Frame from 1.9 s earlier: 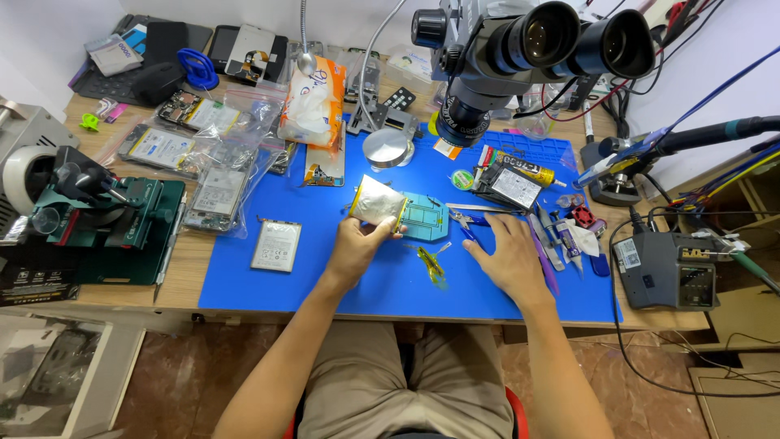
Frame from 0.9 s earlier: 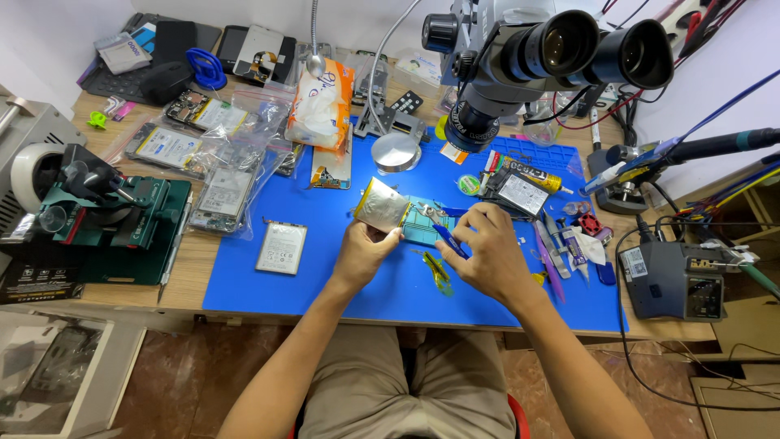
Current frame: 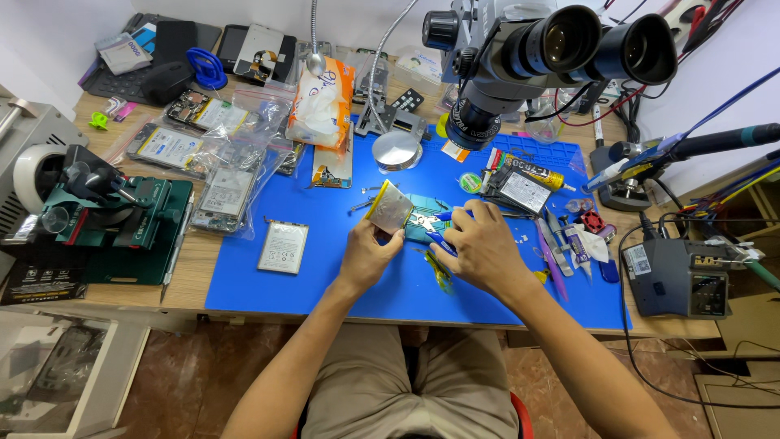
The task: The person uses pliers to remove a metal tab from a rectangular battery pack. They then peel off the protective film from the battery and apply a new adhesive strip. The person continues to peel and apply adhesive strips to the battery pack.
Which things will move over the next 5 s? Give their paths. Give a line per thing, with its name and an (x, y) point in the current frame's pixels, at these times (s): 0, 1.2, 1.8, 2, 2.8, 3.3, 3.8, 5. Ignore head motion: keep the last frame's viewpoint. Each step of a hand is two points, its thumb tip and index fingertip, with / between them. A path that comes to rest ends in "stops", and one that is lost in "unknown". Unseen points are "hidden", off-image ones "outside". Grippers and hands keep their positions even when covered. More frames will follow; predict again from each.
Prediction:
left hand: (402, 232)/(395, 230) (393, 230)/(391, 232) (392, 215)/(395, 226) (395, 215)/(397, 222) (403, 218)/(394, 240) (393, 215)/(390, 224) (397, 211)/(399, 219) (400, 216)/(402, 223)

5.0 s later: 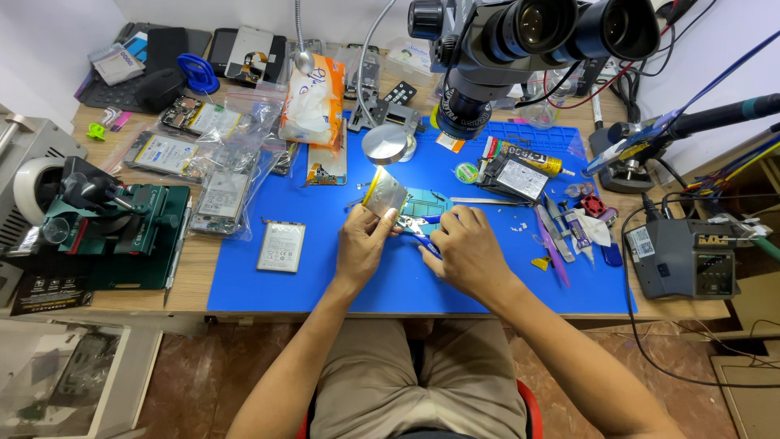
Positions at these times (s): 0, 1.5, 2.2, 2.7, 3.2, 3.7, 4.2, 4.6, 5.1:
silver battery pack with yellow edges: (384, 195) (370, 192) (325, 185) (350, 191) (395, 231) (399, 235) (402, 241) (362, 257) (352, 268)
blue-handled cutting pliers: (423, 232) (477, 231) (488, 232) (488, 232) (488, 232) (488, 232) (488, 232) (481, 232) (435, 237)
left hand: (393, 210)/(396, 217) (379, 208)/(386, 219) (332, 197)/(346, 202) (353, 199)/(367, 215) (370, 198)/(376, 198) (400, 218)/(397, 208) (407, 220)/(406, 212) (382, 241)/(379, 233) (367, 290)/(362, 253)
right hand: (422, 247)/(441, 244) (466, 242)/(488, 243) (399, 240)/(403, 224) (389, 190)/(391, 185) (407, 218)/(402, 224) (418, 226)/(418, 211) (427, 222)/(431, 212) (475, 255)/(488, 246) (440, 254)/(437, 249)

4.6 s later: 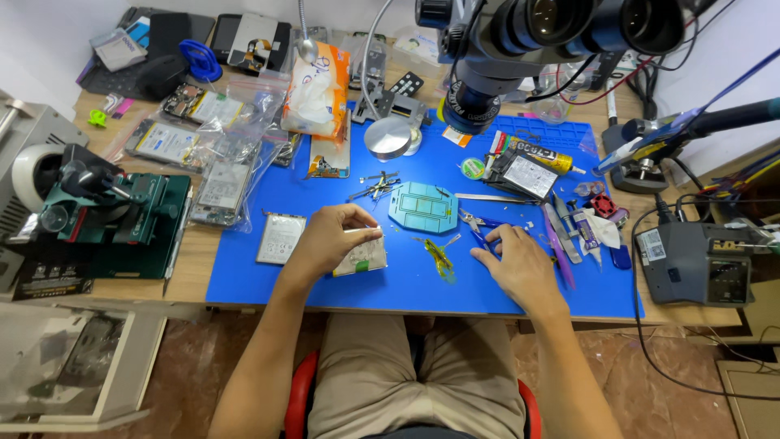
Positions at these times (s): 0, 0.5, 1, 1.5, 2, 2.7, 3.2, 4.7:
silver battery pack with yellow edges: (361, 252) (350, 262) (348, 262) (348, 263) (349, 262) (351, 262) (355, 251) (356, 249)
blue-handled cutting pliers: (483, 229) (433, 234) (408, 231) (394, 240) (413, 226) (398, 237) (415, 237) (404, 246)
left hand: (381, 237)/(379, 228) (366, 286)/(361, 248) (359, 282)/(352, 264) (359, 282)/(352, 263) (359, 281)/(353, 261) (359, 280)/(354, 263) (363, 268)/(358, 256) (361, 266)/(359, 253)
right hand: (477, 253)/(489, 244) (439, 251)/(437, 246) (418, 250)/(416, 245) (406, 253)/(409, 253) (421, 245)/(421, 248) (412, 252)/(413, 251) (426, 259)/(424, 256) (414, 263)/(418, 263)

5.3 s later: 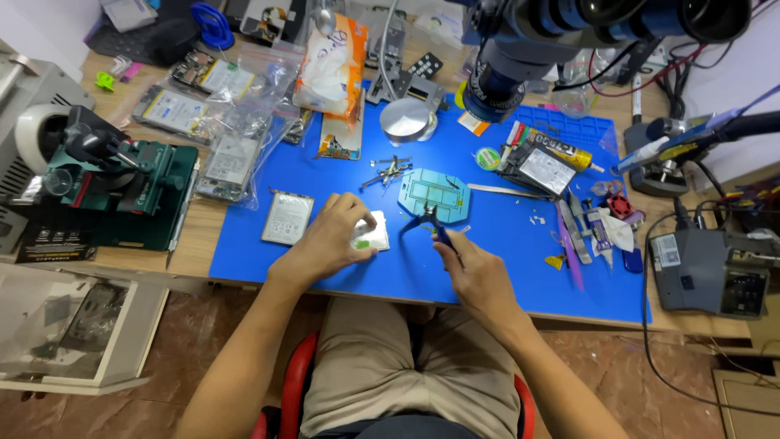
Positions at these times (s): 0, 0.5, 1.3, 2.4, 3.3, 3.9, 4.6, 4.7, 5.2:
silver battery pack with yellow edges: (364, 232) (410, 242) (429, 247) (428, 247) (413, 236) (418, 238) (418, 238) (417, 238) (369, 237)
blue-handled cutting pliers: (428, 226) (491, 234) (491, 234) (491, 234) (491, 234) (491, 234) (491, 234) (491, 234) (471, 242)
left hand: (368, 253)/(371, 228) (420, 271)/(432, 211) (428, 271)/(446, 220) (423, 267)/(446, 224) (416, 258)/(430, 209) (418, 260)/(435, 214) (416, 258)/(435, 213) (415, 257)/(433, 214) (375, 256)/(374, 221)
right hand: (435, 244)/(434, 238) (502, 221)/(492, 222) (455, 232)/(454, 240) (444, 236)/(446, 237) (437, 244)/(431, 244) (439, 247)/(436, 246) (436, 244)/(436, 244) (433, 243)/(433, 244) (470, 242)/(489, 243)

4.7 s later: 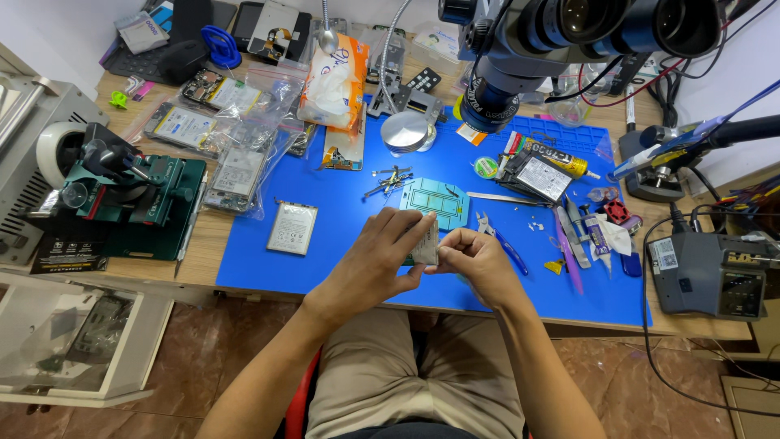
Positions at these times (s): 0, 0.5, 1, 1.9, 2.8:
silver battery pack with yellow edges: (419, 244) (373, 245) stops
blue-handled cutting pliers: (495, 238) (471, 243) (471, 235) (431, 244) (412, 245)
left hand: (418, 263)/(435, 220) (379, 264)/(377, 229) (376, 266)/(377, 244) stops
right hand: (436, 249)/(435, 250) (471, 248)/(490, 249) (485, 249)/(493, 257) (471, 266)/(484, 265) (440, 264)/(441, 260)

